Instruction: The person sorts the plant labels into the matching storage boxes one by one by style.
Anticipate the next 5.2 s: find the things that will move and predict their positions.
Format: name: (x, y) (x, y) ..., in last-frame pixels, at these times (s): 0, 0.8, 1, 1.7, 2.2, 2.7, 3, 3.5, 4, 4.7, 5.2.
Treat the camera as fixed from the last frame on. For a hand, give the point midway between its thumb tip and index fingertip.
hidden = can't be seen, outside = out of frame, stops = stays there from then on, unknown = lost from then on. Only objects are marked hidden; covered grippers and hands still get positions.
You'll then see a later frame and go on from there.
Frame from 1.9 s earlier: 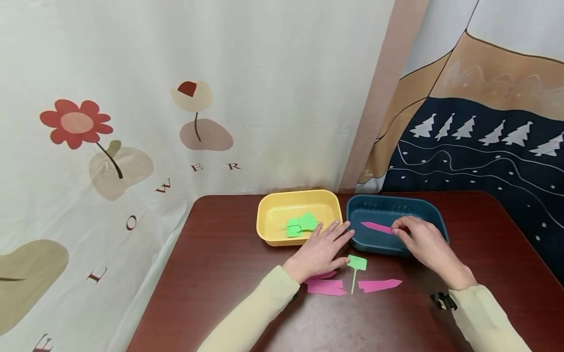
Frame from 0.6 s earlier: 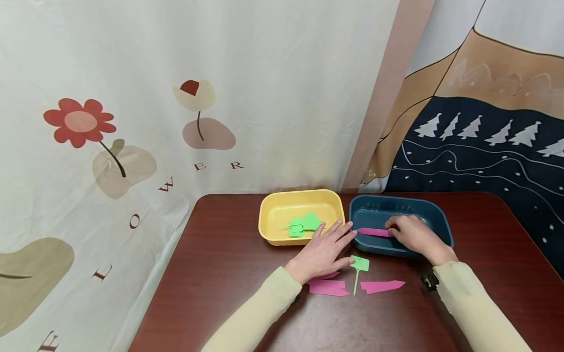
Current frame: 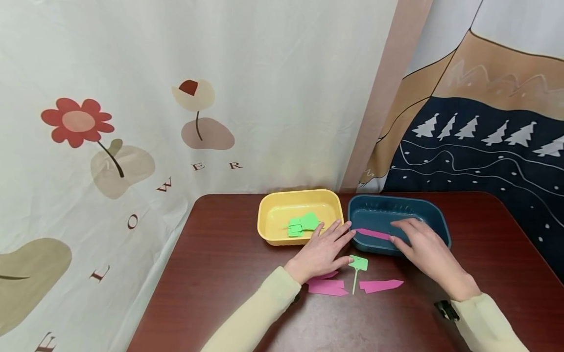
pink pointed plant label: (384, 286) (384, 286) (384, 286) (384, 286) (378, 287) (375, 284) (378, 284) (385, 265) (380, 249) (378, 233) (373, 230)
right hand: (385, 233) (381, 271) (378, 279) (375, 287) (377, 288) (377, 291) (379, 285) (388, 270) (383, 253) (380, 234) (373, 232)

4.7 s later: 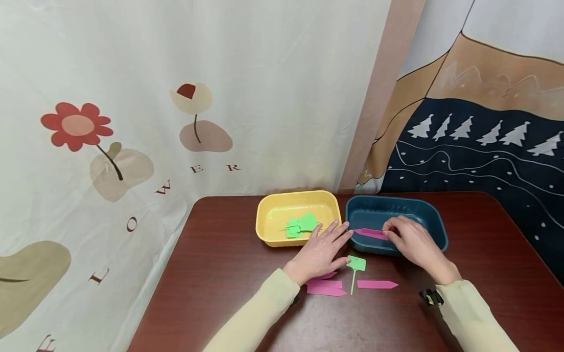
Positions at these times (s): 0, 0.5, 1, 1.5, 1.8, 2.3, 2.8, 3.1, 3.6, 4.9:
right hand: (377, 234) (371, 232) (369, 234) (367, 231) (368, 229) (372, 244) (368, 266) (364, 275) (360, 283) (366, 286)

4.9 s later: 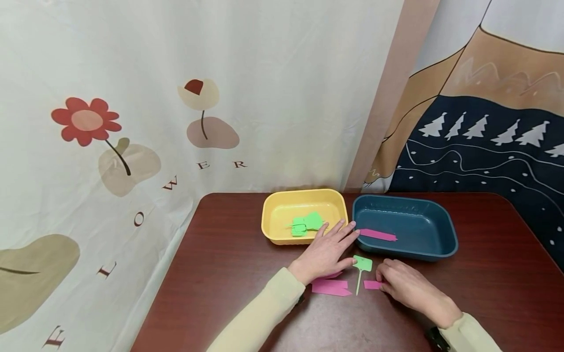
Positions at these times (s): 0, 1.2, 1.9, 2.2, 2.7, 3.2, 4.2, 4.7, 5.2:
pink pointed plant label: (375, 285) (377, 282) (383, 262) (386, 249) (381, 229) (378, 226) (371, 232) (378, 234) (378, 234)
right hand: (372, 287) (374, 284) (381, 266) (384, 253) (379, 230) (373, 226) (369, 233) (369, 225) (385, 221)

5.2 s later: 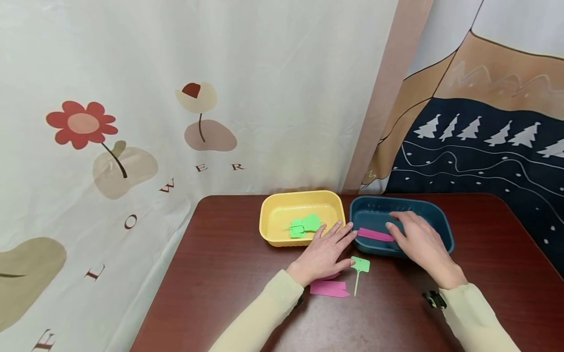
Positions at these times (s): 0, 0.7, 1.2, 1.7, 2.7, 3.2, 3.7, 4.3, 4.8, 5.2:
right hand: (382, 222) (428, 229) unknown

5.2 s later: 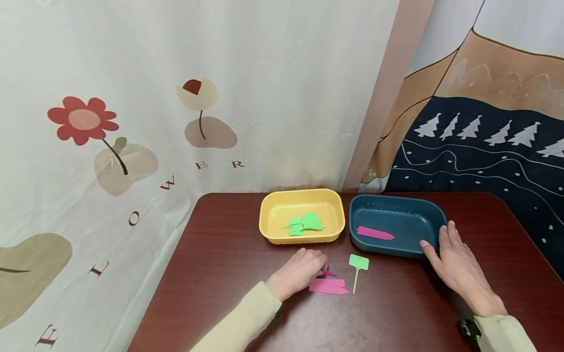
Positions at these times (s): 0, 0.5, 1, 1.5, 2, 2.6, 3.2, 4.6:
pink pointed plant label: (327, 273) (332, 267) (351, 255) (368, 245) (380, 235) (386, 233) (383, 234) (377, 234)
left hand: (315, 271) (324, 267) (341, 257) (359, 246) (371, 236) (378, 231) (375, 233) (355, 243)

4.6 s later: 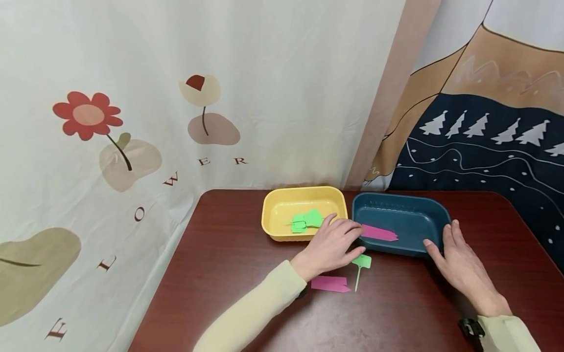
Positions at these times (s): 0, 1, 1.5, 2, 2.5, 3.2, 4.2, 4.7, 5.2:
pink pointed plant label: (330, 286) (330, 286) (334, 287) (336, 286) (335, 288) (338, 283) (358, 265) (374, 253) (384, 239)
left hand: (358, 241) (326, 286) (319, 287) (317, 283) (318, 283) (322, 279) (344, 262) (356, 251) (366, 237)

